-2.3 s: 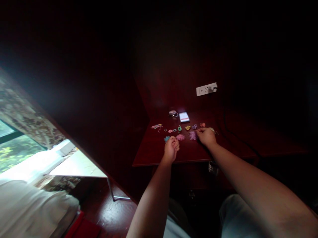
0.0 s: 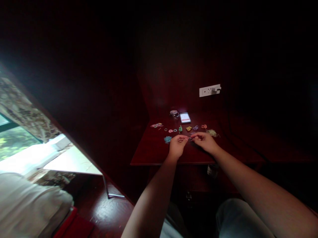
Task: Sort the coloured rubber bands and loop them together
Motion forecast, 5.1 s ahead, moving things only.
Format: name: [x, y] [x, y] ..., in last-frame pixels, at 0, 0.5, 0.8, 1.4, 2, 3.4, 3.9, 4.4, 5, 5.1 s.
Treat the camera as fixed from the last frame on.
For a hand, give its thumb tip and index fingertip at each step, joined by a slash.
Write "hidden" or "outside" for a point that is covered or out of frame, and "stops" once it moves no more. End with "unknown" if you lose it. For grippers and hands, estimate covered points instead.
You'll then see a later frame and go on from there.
small orange rubber band: [189, 138] [190, 138] [189, 139] [191, 140] [195, 136] [204, 126] hidden hidden hidden hidden
small pink rubber band: hidden hidden hidden hidden hidden hidden hidden hidden [179, 133] [185, 137]
left hand: [188, 139]/[187, 139] [188, 140]/[188, 139] [188, 139]/[184, 138] [190, 142]/[190, 142] [188, 140]/[188, 142] [188, 141]/[188, 142] [169, 132]/[169, 132] [162, 133]/[161, 130] [178, 134]/[176, 131] [182, 137]/[180, 134]
right hand: [192, 140]/[190, 138] [191, 140]/[191, 140] [191, 140]/[192, 141] [192, 140]/[194, 142] [195, 136]/[196, 138] [206, 130]/[206, 127] [200, 128]/[200, 131] [202, 127]/[199, 129] [193, 135]/[193, 132] [191, 137]/[190, 134]

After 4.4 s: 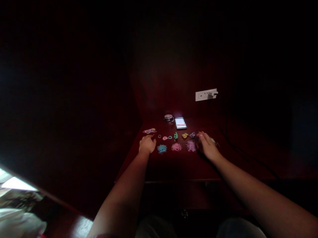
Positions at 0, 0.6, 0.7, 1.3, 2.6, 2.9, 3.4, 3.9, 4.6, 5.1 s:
small pink rubber band: hidden [175, 142] [182, 146] [185, 147] [183, 149] stops
left hand: [156, 139]/[154, 137] [174, 143]/[171, 140] [179, 146]/[176, 142] [182, 150]/[182, 147] stops
right hand: [200, 135]/[197, 137] [191, 143]/[190, 140] [188, 147]/[188, 142] [187, 148]/[188, 150] unknown

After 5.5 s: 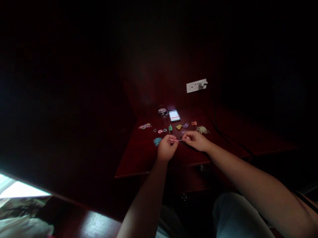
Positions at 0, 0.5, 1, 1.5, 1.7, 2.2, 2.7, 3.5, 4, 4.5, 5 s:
small pink rubber band: [180, 140] [180, 140] [180, 140] [170, 139] [169, 139] [166, 134] [164, 133] [160, 131] stops
left hand: [177, 141]/[176, 140] [178, 141]/[176, 139] [176, 143]/[177, 141] [170, 140]/[168, 138] [169, 139]/[167, 138] [166, 135]/[167, 134] [164, 135]/[166, 134] [140, 135]/[139, 136] [149, 135]/[146, 132] [149, 130]/[145, 127] [149, 130]/[147, 129]
right hand: [182, 140]/[183, 142] [183, 141]/[183, 142] [184, 140]/[185, 140] [185, 140]/[186, 140] [185, 140]/[186, 140] [185, 139]/[186, 140] [185, 139]/[186, 140] [187, 138]/[187, 139] [186, 139]/[187, 141] [186, 139]/[187, 141] [185, 134]/[187, 136]

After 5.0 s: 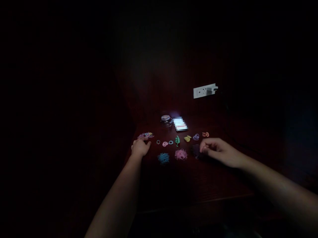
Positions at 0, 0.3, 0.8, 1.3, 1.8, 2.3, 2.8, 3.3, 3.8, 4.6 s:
small green rubber band: hidden hidden hidden hidden hidden hidden [148, 135] [172, 140] stops
left hand: [150, 141]/[147, 139] [149, 142]/[147, 140] [145, 141]/[146, 141] [145, 142]/[145, 143] [145, 141]/[144, 142] [145, 140]/[144, 139] [148, 136]/[147, 136] [172, 142]/[172, 140] [172, 142]/[174, 138] [172, 141]/[173, 136]
right hand: [202, 151]/[204, 153] [186, 121]/[188, 125] [176, 157]/[175, 160] [175, 156]/[175, 158] [175, 156]/[175, 158] [175, 155]/[176, 158] [175, 155]/[177, 158] [174, 144]/[172, 140] [175, 141]/[175, 144] [176, 141]/[177, 143]

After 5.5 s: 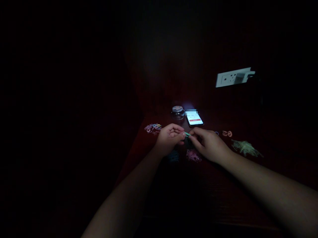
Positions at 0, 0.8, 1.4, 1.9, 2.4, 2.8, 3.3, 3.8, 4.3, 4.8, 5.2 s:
small green rubber band: [187, 134] [187, 135] [192, 131] [193, 131] [191, 134] [191, 134] hidden hidden hidden hidden hidden
left hand: [187, 134]/[183, 131] [184, 137]/[184, 135] [167, 130]/[169, 128] [158, 132]/[159, 130] [157, 133]/[160, 132] [155, 133]/[157, 129] [156, 135]/[159, 132] [156, 129]/[158, 128] [163, 130]/[163, 128] [162, 130]/[163, 127] [161, 128]/[162, 129]
right hand: [191, 137]/[189, 139] [191, 136]/[189, 138] [196, 132]/[195, 134] [196, 131]/[195, 133] [196, 133]/[193, 133] [198, 134]/[191, 133] [197, 139]/[186, 138] [198, 136]/[188, 134] [194, 136]/[189, 134] stops

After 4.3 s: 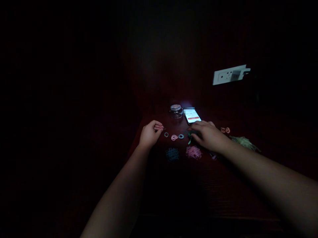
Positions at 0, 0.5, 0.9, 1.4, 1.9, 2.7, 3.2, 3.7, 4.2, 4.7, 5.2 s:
left hand: [162, 129]/[162, 126] [161, 128]/[162, 126] [160, 127]/[161, 127] [170, 132]/[170, 131] [177, 136]/[177, 136] [175, 133]/[176, 135] [170, 132]/[172, 131] [158, 124]/[157, 121] [158, 134]/[159, 131] [168, 127]/[166, 126] [164, 120]/[160, 129]
right hand: [193, 134]/[188, 132] [192, 134]/[189, 132] [192, 134]/[189, 133] [189, 137]/[182, 133] [187, 140]/[174, 134] [187, 136]/[182, 136] [188, 136]/[183, 137] [190, 135]/[185, 136] [191, 135]/[187, 136] stops

